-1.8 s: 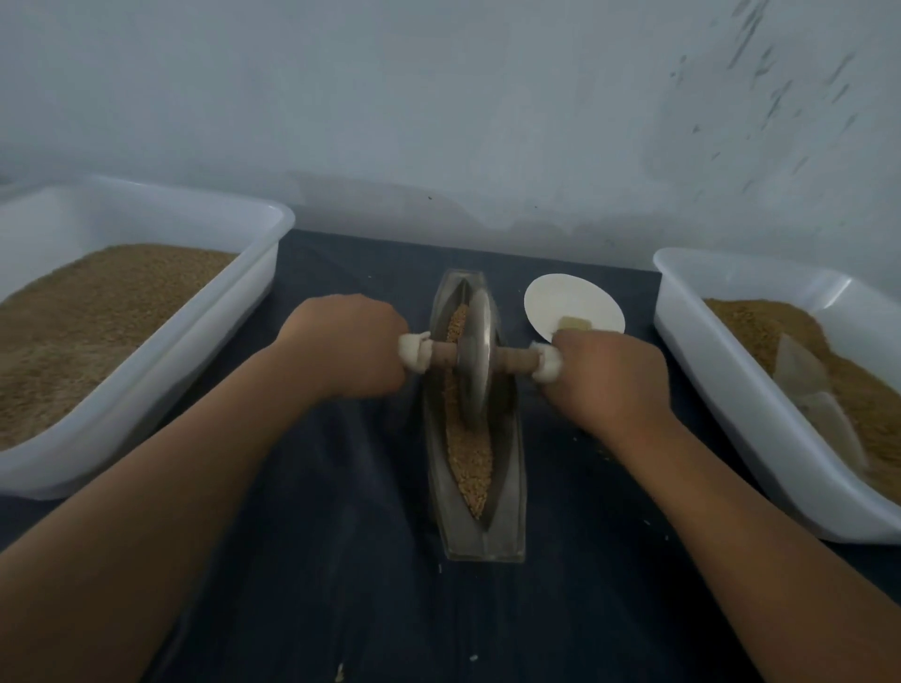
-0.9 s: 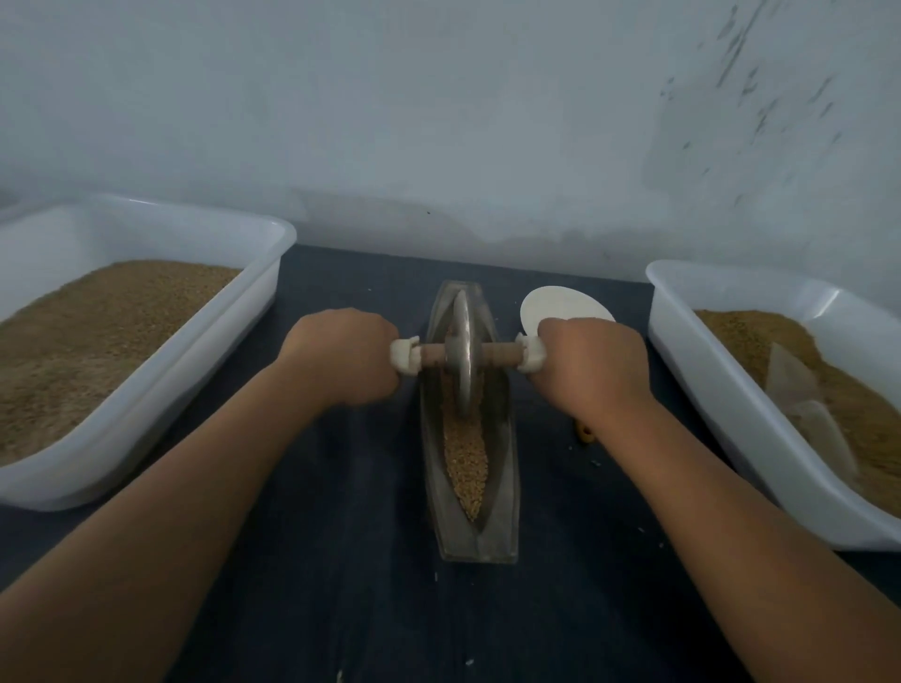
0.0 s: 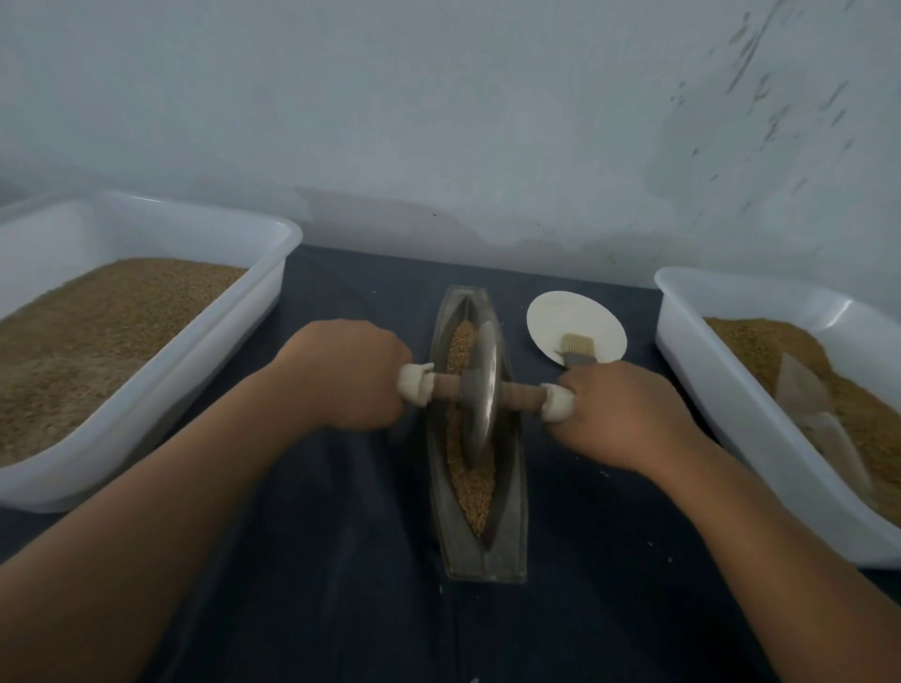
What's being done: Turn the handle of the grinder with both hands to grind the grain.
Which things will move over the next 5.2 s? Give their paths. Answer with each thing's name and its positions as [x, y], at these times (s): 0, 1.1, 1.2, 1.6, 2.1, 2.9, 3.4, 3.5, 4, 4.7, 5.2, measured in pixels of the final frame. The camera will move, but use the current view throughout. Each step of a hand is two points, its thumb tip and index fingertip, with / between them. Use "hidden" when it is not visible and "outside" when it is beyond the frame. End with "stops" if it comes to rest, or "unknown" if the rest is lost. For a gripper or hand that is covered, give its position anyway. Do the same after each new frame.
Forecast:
metal grinding wheel with wrapped wooden handles: [483, 391] [474, 405] [476, 405] [476, 379] [467, 348] [474, 406] [469, 372] [474, 402] [478, 372] [485, 396] [469, 342]
left hand: [391, 395]/[376, 389] [391, 424]/[369, 418] [393, 425]/[370, 416] [396, 394]/[382, 387] [401, 366]/[383, 365] [394, 420]/[370, 415] [395, 385]/[375, 385] [391, 415]/[369, 409] [395, 377]/[380, 375] [393, 404]/[377, 396] [408, 352]/[382, 359]
right hand: [545, 397]/[578, 414] [542, 401]/[582, 419] [547, 408]/[582, 422] [539, 384]/[570, 400] [532, 345]/[565, 362] [549, 416]/[582, 424] [539, 375]/[570, 389] [547, 409]/[578, 415] [543, 383]/[569, 398] [550, 420]/[573, 427] [534, 343]/[561, 354]

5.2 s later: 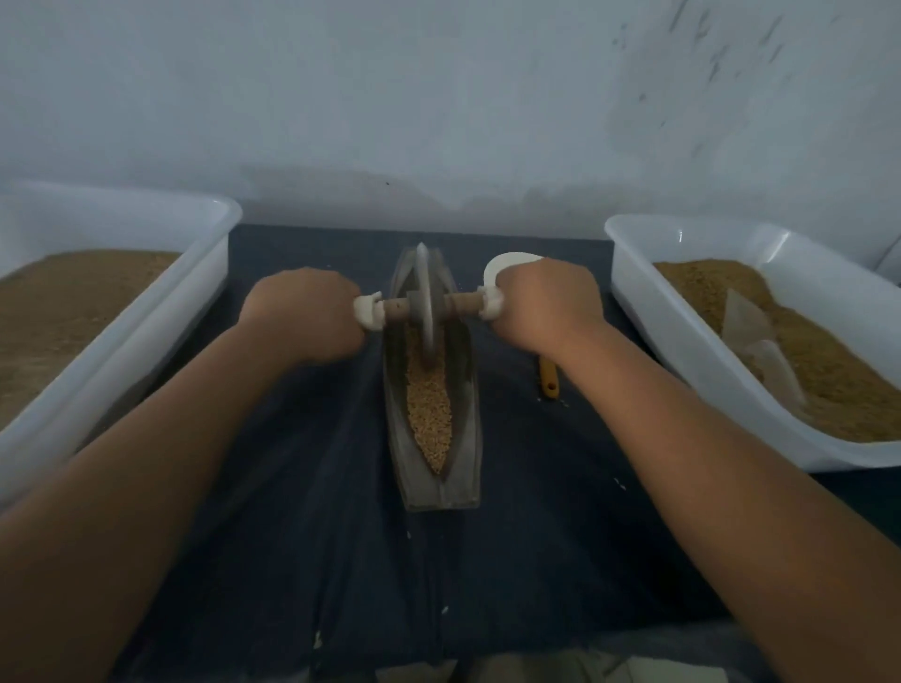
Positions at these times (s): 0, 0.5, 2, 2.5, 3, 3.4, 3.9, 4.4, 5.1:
metal grinding wheel with wrapped wooden handles: [425, 306] [431, 303] [432, 327] [432, 297] [430, 330] [443, 365] [431, 318] [436, 299] [420, 304]
left hand: [364, 322]/[339, 331] [369, 315]/[339, 318] [353, 347]/[340, 347] [372, 306]/[348, 311] [357, 339]/[337, 341] [354, 369]/[329, 367] [358, 330]/[341, 332] [369, 303]/[344, 307] [362, 317]/[340, 329]
right hand: [489, 300]/[516, 309] [487, 297]/[519, 316] [499, 328]/[525, 337] [500, 301]/[518, 311] [493, 326]/[527, 341] [500, 354]/[542, 376] [495, 321]/[524, 330] [491, 303]/[515, 316] [482, 308]/[510, 312]

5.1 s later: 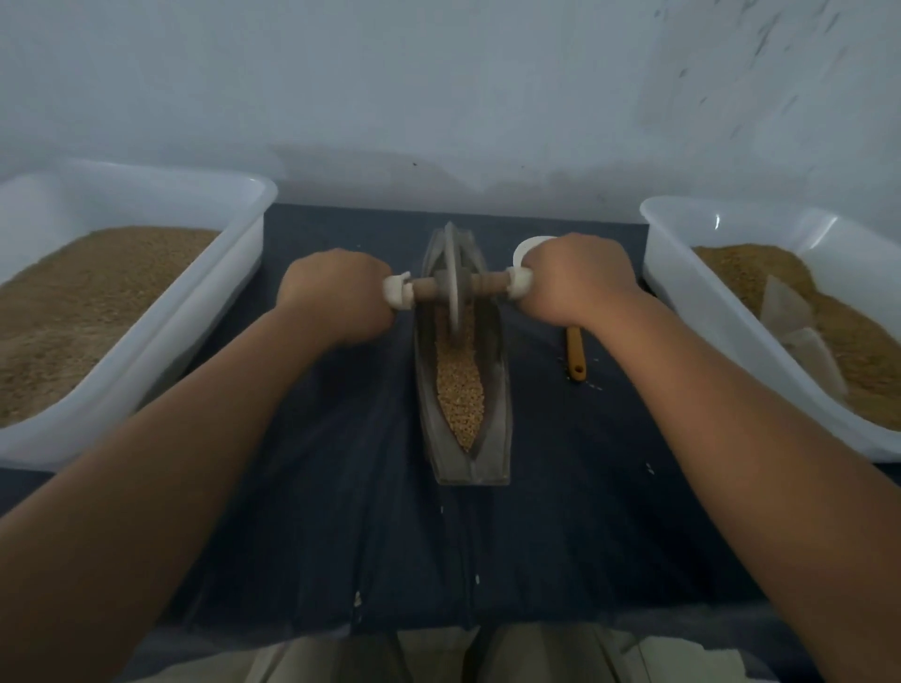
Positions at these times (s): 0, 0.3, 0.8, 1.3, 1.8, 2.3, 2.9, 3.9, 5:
metal grinding wheel with wrapped wooden handles: [452, 284] [468, 341] [474, 346] [465, 312] [463, 294] [465, 292] [461, 292] [464, 338] [460, 350]
left hand: [394, 296]/[372, 308] [381, 351]/[362, 350] [383, 349]/[361, 348] [386, 323]/[371, 322] [392, 302]/[376, 302] [389, 299]/[377, 299] [386, 304]/[377, 301] [384, 341]/[362, 341] [380, 363]/[353, 363]
right hand: [513, 289]/[541, 294] [540, 362]/[538, 358] [544, 380]/[545, 376] [529, 327]/[556, 335] [523, 312]/[545, 321] [523, 305]/[548, 319] [519, 298]/[548, 311] [536, 357]/[560, 359] [535, 354]/[565, 359]

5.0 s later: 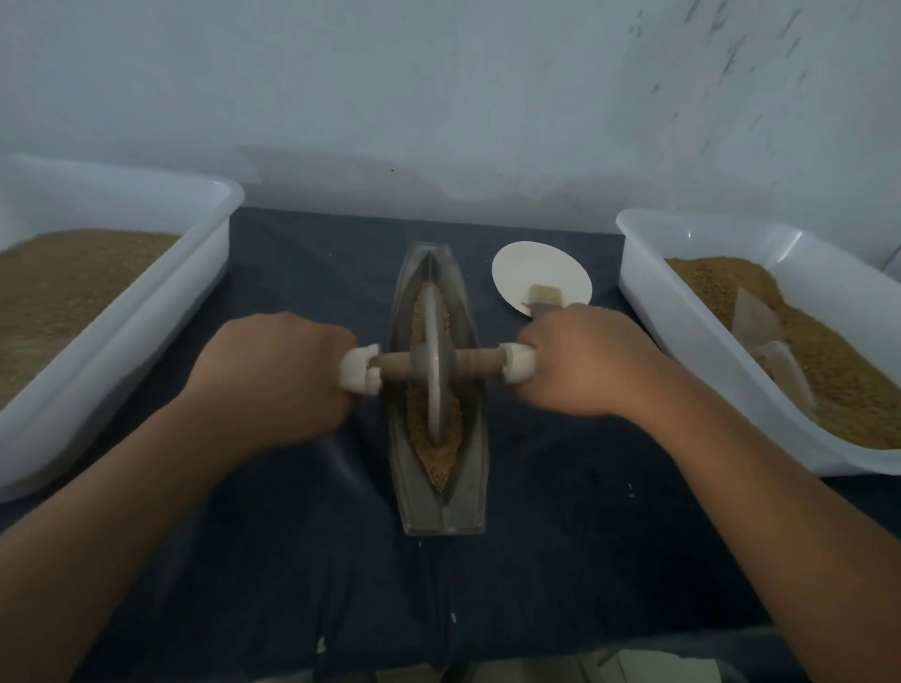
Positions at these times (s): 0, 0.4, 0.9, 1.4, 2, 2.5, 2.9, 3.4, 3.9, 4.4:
metal grinding wheel with wrapped wooden handles: [435, 365] [438, 312] [442, 297] [436, 321] [429, 303] [436, 334] [447, 364] [444, 355] [438, 326] [444, 303]
left hand: [351, 379]/[323, 379] [362, 316]/[345, 317] [367, 301]/[351, 300] [356, 336]/[338, 332] [362, 318]/[342, 321] [353, 353]/[332, 352] [351, 372]/[330, 367] [355, 361]/[330, 359] [357, 329]/[342, 330] [369, 303]/[353, 301]
right hand: [512, 368]/[543, 374] [503, 328]/[527, 337] [498, 315]/[524, 322] [502, 327]/[527, 338] [502, 311]/[526, 317] [502, 334]/[531, 345] [515, 371]/[550, 382] [511, 363]/[545, 375] [504, 333]/[535, 346] [494, 302]/[528, 330]

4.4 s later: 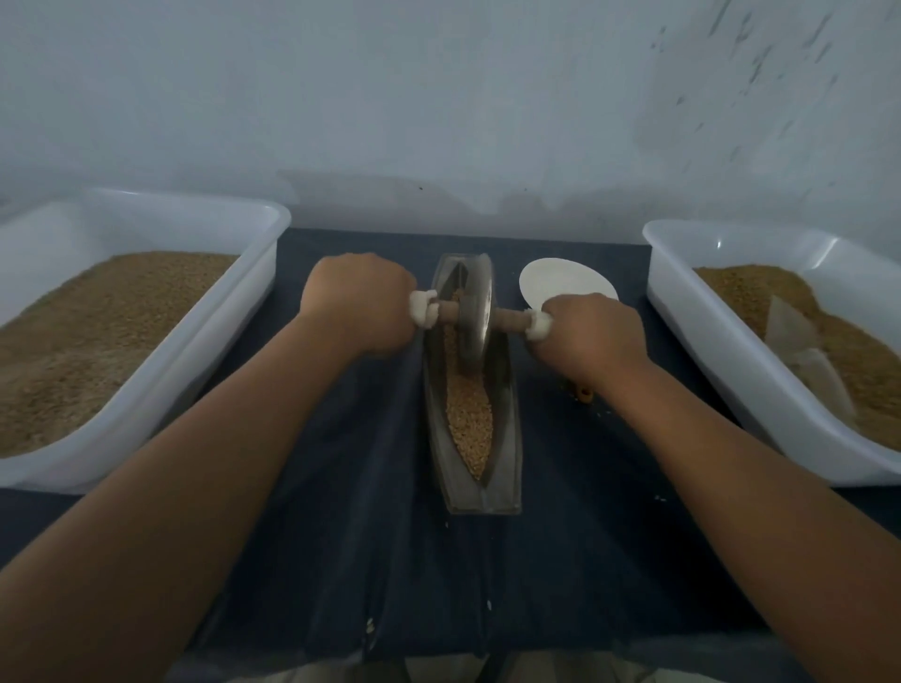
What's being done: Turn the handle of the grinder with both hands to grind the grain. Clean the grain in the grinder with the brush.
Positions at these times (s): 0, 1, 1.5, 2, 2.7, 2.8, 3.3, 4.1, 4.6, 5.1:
metal grinding wheel with wrapped wooden handles: [476, 314] [471, 362] [464, 341] [427, 315] [421, 307] [413, 301] [406, 294] [434, 305] stops
orange-handled brush: [583, 393] [583, 393] [583, 393] [578, 333] [544, 267] [509, 267] [490, 281] [520, 381] [505, 364] [549, 349]
left hand: [405, 314]/[391, 313] [389, 375]/[367, 372] [398, 353]/[373, 366] [379, 344]/[381, 344] [393, 367]/[381, 367] [387, 368]/[377, 367] [382, 362]/[367, 364] [393, 364]/[390, 362] [393, 368]/[386, 366] [395, 367]/[392, 361]
right hand: [523, 312]/[557, 338] [534, 354]/[576, 372] [530, 368]/[522, 311] [569, 361]/[586, 331] [568, 259]/[554, 272] [526, 259]/[525, 280] [502, 268]/[506, 288] [516, 332]/[540, 357] [504, 313]/[528, 337] [572, 294]/[583, 324]

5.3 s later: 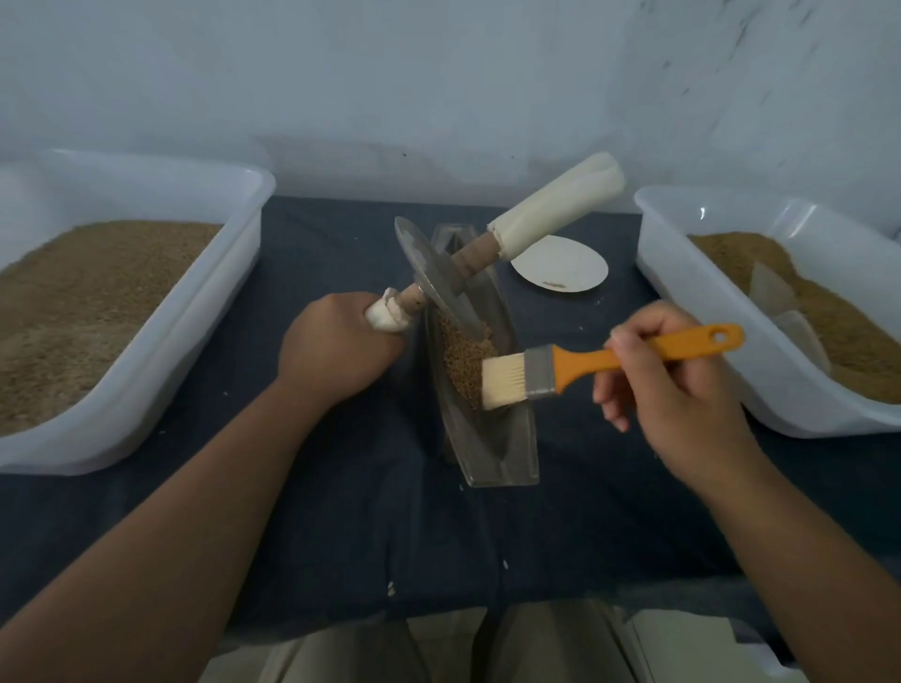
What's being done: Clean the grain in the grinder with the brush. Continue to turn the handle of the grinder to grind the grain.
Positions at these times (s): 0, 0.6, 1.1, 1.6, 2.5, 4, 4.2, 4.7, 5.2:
metal grinding wheel with wrapped wooden handles: [439, 276] [453, 302] [476, 335] [467, 306] [464, 313] [479, 316] [475, 331] [481, 337] [468, 307]
orange-handled brush: [580, 363] [609, 359] [637, 415] stops
left hand: [395, 335]/[385, 336] [400, 324]/[384, 339] [403, 343]/[374, 345] [390, 319]/[379, 320] [392, 326]/[375, 326] [395, 318]/[383, 319] [392, 342]/[376, 339] [392, 346]/[373, 342] [394, 314]/[376, 319]
right hand: [610, 327]/[607, 353] [655, 399]/[596, 361] [545, 348]/[569, 338] [540, 309]/[562, 317] [535, 311]/[563, 325] [534, 316]/[570, 336] [538, 322]/[577, 344] [540, 332]/[580, 353] [531, 299]/[561, 320]

